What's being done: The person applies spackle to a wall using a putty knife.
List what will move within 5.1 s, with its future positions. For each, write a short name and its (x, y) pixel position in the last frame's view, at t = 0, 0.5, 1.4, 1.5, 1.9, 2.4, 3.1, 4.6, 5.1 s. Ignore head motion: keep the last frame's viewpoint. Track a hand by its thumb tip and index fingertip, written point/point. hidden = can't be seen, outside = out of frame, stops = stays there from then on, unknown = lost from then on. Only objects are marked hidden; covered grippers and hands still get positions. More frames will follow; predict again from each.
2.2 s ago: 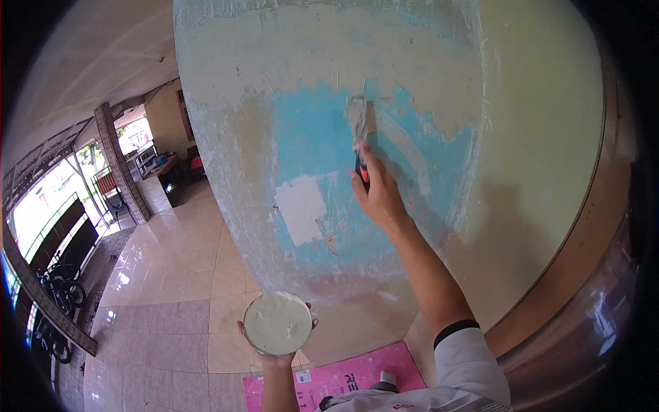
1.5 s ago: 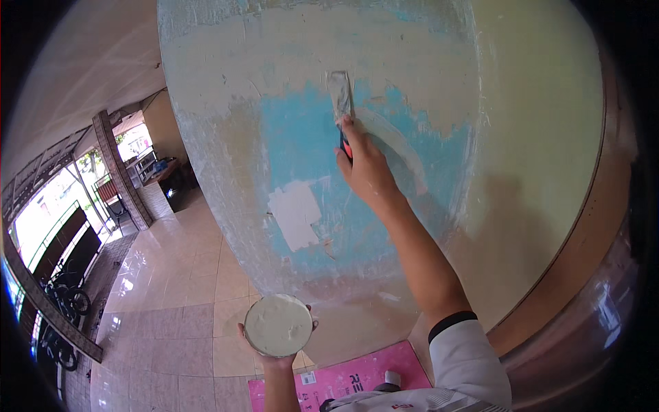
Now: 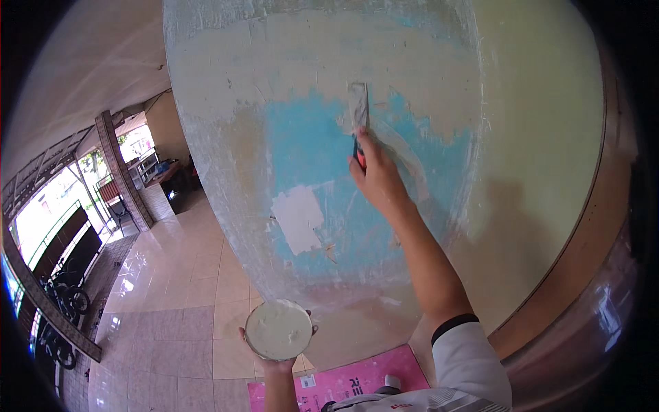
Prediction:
putty knife with black and red handle: (359, 127) (354, 125) (349, 114) (346, 119) (345, 116) (342, 119) (336, 143) (360, 123) (349, 122)
right hand: (351, 161)/(361, 130) (346, 161)/(359, 123) (341, 156)/(354, 117) (339, 155)/(349, 119) (338, 154)/(349, 117) (334, 160)/(344, 123) (331, 176)/(337, 143) (348, 157)/(359, 128) (342, 158)/(353, 126)

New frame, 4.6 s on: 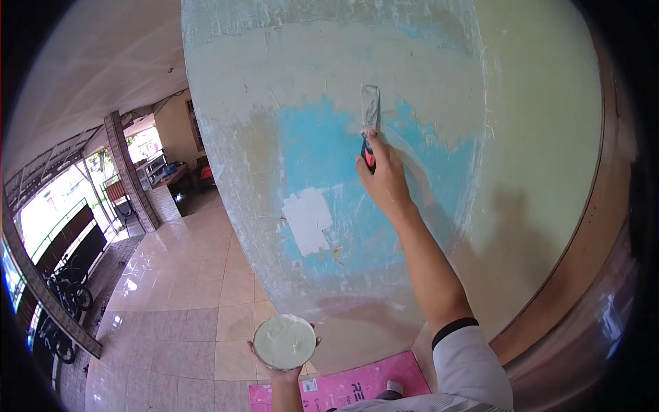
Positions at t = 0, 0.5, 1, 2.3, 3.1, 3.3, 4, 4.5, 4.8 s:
putty knife with black and red handle: (370, 129) (358, 127) (354, 123) (351, 253) (382, 333) (390, 332) (402, 339) (424, 317) (424, 308)
round tub of spackle: (284, 342) (285, 340) (285, 341) (292, 339) (310, 341) (316, 342) (318, 339) (329, 337) (345, 331)
left hand: (244, 345)/(275, 320) (244, 343)/(275, 317) (244, 343)/(276, 317) (249, 337)/(286, 312) (251, 337)/(291, 307) (251, 338)/(292, 306) (256, 336)/(298, 303) (265, 331)/(315, 299) (275, 325)/(320, 294)
right hand: (357, 165)/(369, 134) (350, 166)/(362, 131) (346, 163)/(354, 130) (371, 276)/(364, 251) (425, 338)/(400, 326) (432, 338)/(407, 325) (447, 334)/(420, 324) (464, 313)/(443, 301) (460, 308)/(441, 296)

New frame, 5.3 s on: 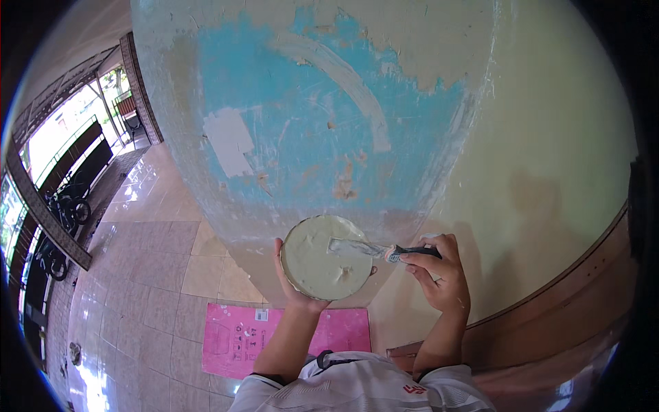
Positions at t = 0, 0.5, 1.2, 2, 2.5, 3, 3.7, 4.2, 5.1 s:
putty knife with black and red handle: (384, 251) (380, 248) (389, 231) (402, 215) (388, 227) (490, 132) (504, 81) (479, 37) (481, 65)
round tub of spackle: (326, 257) (330, 250) (334, 245) (336, 245) (333, 244) (321, 244) (306, 245) (306, 244) (299, 252)
left hand: (274, 242)/(313, 223) (278, 233)/(320, 214) (281, 228)/(321, 207) (280, 226)/(328, 205) (279, 224)/(325, 205) (271, 223)/(329, 204) (255, 229)/(304, 206) (253, 230)/(303, 206) (255, 244)/(292, 220)
right hand: (412, 266)/(405, 255) (416, 257)/(398, 249) (416, 248)/(412, 231) (429, 236)/(432, 220) (423, 237)/(401, 235) (476, 172)/(486, 145) (492, 110)/(513, 86) (471, 77)/(489, 45) (466, 102)/(486, 71)

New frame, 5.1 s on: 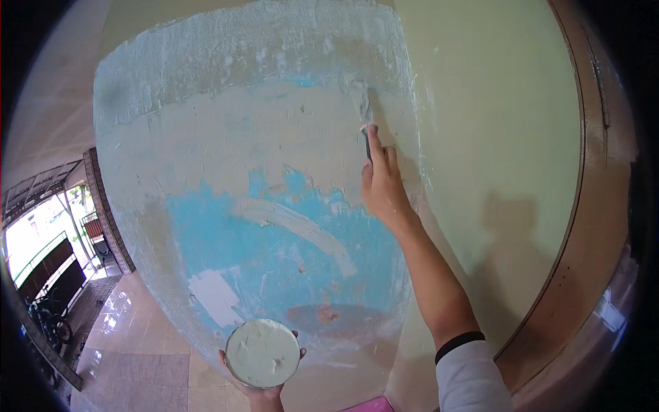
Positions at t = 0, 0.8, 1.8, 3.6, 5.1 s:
putty knife with black and red handle: (367, 124) (363, 131) (363, 118) (356, 136) (363, 141)
right hand: (367, 165)/(371, 127) (366, 173)/(368, 134) (367, 159)/(370, 122) (363, 174)/(363, 138) (368, 180)/(369, 147)

